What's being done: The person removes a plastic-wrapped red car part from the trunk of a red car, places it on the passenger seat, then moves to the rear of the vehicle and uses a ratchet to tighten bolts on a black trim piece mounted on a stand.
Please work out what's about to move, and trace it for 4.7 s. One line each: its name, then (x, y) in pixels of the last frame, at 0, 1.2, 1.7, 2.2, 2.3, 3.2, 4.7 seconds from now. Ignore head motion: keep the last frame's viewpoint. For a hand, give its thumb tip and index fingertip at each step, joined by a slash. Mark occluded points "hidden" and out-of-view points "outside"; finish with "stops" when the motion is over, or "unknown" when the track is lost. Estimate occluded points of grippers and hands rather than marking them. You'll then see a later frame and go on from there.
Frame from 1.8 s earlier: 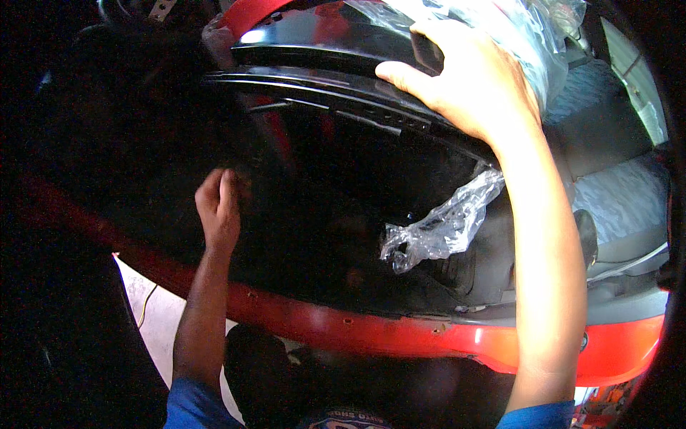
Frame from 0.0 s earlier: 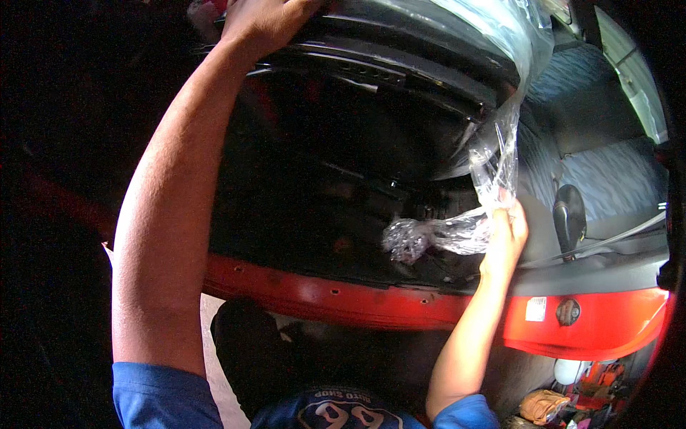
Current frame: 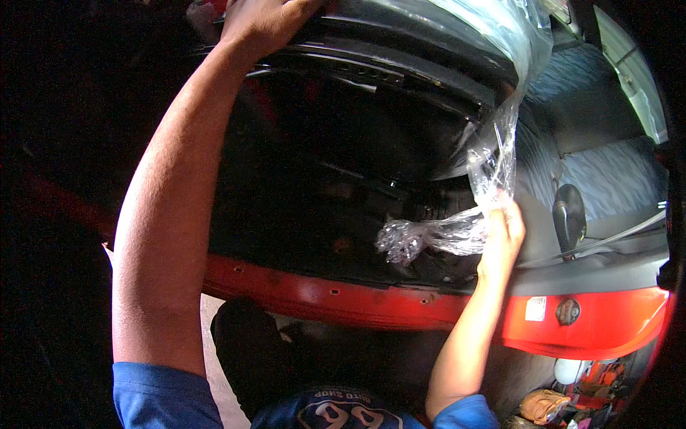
plastic-wrapped red and black car seat: (381, 48) (379, 38) (383, 26) (412, 40) (411, 38) (402, 22) (400, 32)
left hand: outside outside outside outside outside (305, 2)/outside outside
right hand: (495, 206)/(495, 191) (356, 223)/(399, 192) (344, 209)/(357, 188) (376, 293)/(378, 282) (395, 292)/(397, 283) (387, 248)/(393, 242) (389, 246)/(393, 242)

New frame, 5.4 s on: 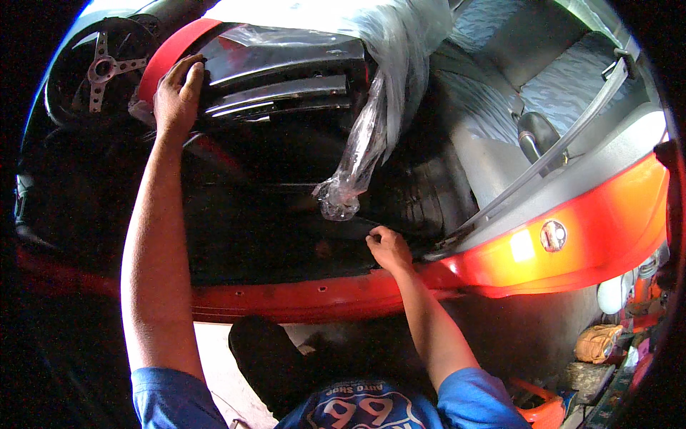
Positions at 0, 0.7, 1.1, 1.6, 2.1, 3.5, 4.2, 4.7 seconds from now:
plastic-wrapped red and black car seat: (300, 59) (275, 49) (266, 53) (278, 64) (282, 66) (279, 52) (312, 53) (304, 52)

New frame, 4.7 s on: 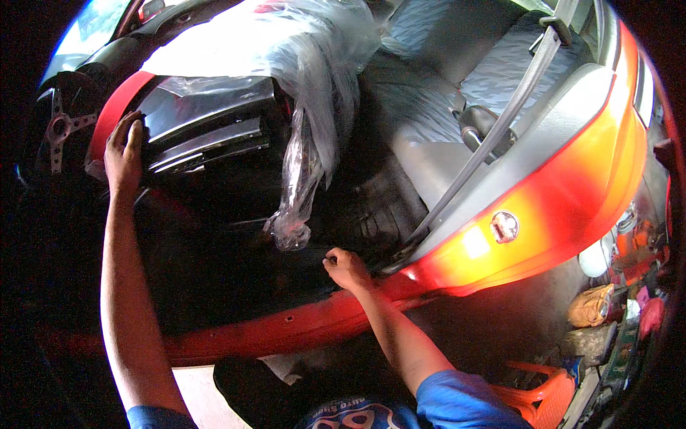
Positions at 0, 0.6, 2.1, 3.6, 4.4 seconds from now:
plastic-wrapped red and black car seat: (236, 91) (231, 93) (225, 100) (214, 123) (222, 122)
right hand: (323, 261)/(328, 257) (325, 260)/(329, 256) (329, 259)/(333, 255) (312, 280)/(311, 275) (311, 203)/(310, 196)

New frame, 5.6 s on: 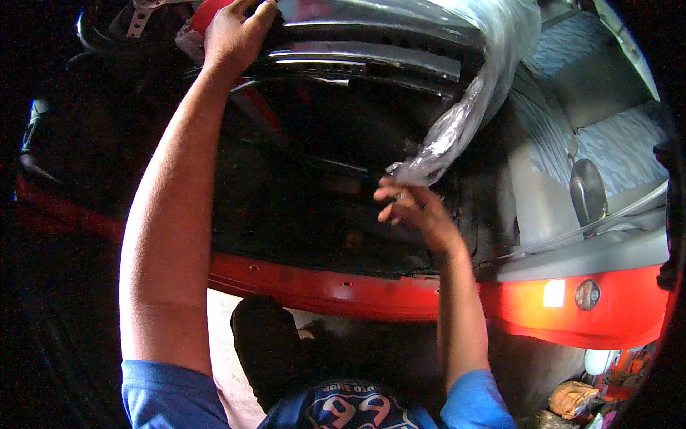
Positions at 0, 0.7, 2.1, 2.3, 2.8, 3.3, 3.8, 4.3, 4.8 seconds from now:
plastic-wrapped red and black car seat: (370, 32) (376, 26) (375, 16) (373, 9) (366, 17) (373, 8) (369, 6) outside outside
left hand: (269, 5)/(266, 1) (271, 6)/(271, 2) (260, 7)/outside (262, 7)/outside (263, 10)/outside (272, 34)/(269, 9) (261, 306)/(263, 294) (174, 331)/(189, 345) (254, 334)/(245, 326)
right hand: (398, 202)/(386, 186) (392, 225)/(386, 209) (506, 62)/(505, 60) outside outside (373, 41)/outside (500, 72)/(505, 26) outside outside/(501, 417)

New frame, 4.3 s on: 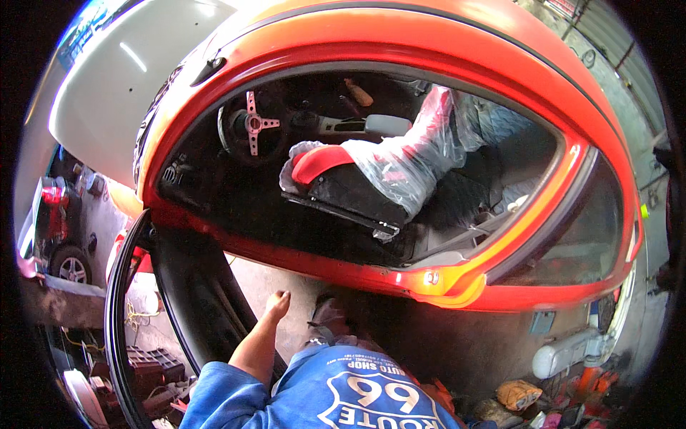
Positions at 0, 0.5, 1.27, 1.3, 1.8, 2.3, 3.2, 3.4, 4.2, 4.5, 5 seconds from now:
left hand: (288, 292)/(287, 299) (316, 294)/(309, 292) (359, 280)/(357, 281) (364, 289)/(366, 291) (480, 346)/(476, 342) (515, 328)/(509, 323) (563, 318)/(559, 314) (580, 313)/(576, 310) (574, 302)/(572, 301) (593, 285)/(590, 287) (587, 270)/(582, 270)
right hand: (414, 375)/(414, 375) (407, 344)/(409, 341) (367, 374)/(363, 375) (366, 376)/(361, 377) (442, 416)/(439, 415) (477, 403)/(470, 403) (528, 393)/(523, 394) (560, 384)/(554, 385) (593, 341)/(590, 342) (607, 313)/(604, 313) (608, 266)/(605, 266)

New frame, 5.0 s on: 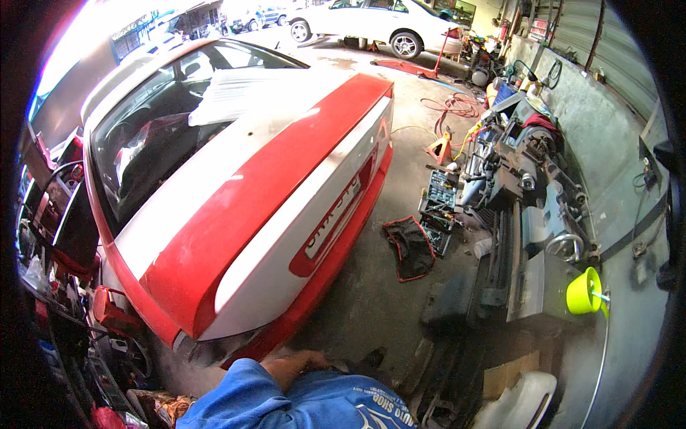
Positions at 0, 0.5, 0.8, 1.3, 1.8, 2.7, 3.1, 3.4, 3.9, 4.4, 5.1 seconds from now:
left hand: (328, 371)/(323, 368) (368, 311)/(360, 310) (382, 259)/(377, 261) (397, 213)/(394, 216) (412, 159)/(411, 166) (387, 126)/(387, 131) (375, 107)/(377, 111) (366, 108)/(362, 115) (342, 74)/(341, 78) (347, 82)/(352, 87) (319, 70)/(324, 74)
right hand: (415, 405)/(416, 402) (447, 328)/(447, 327) (453, 289)/(453, 292) (463, 237)/(462, 241) (462, 176)/(460, 180) (452, 136)/(452, 140) (417, 92)/(417, 95) (402, 88)/(403, 91) (383, 79)/(385, 83) (342, 55)/(342, 56) (330, 58)/(333, 61)

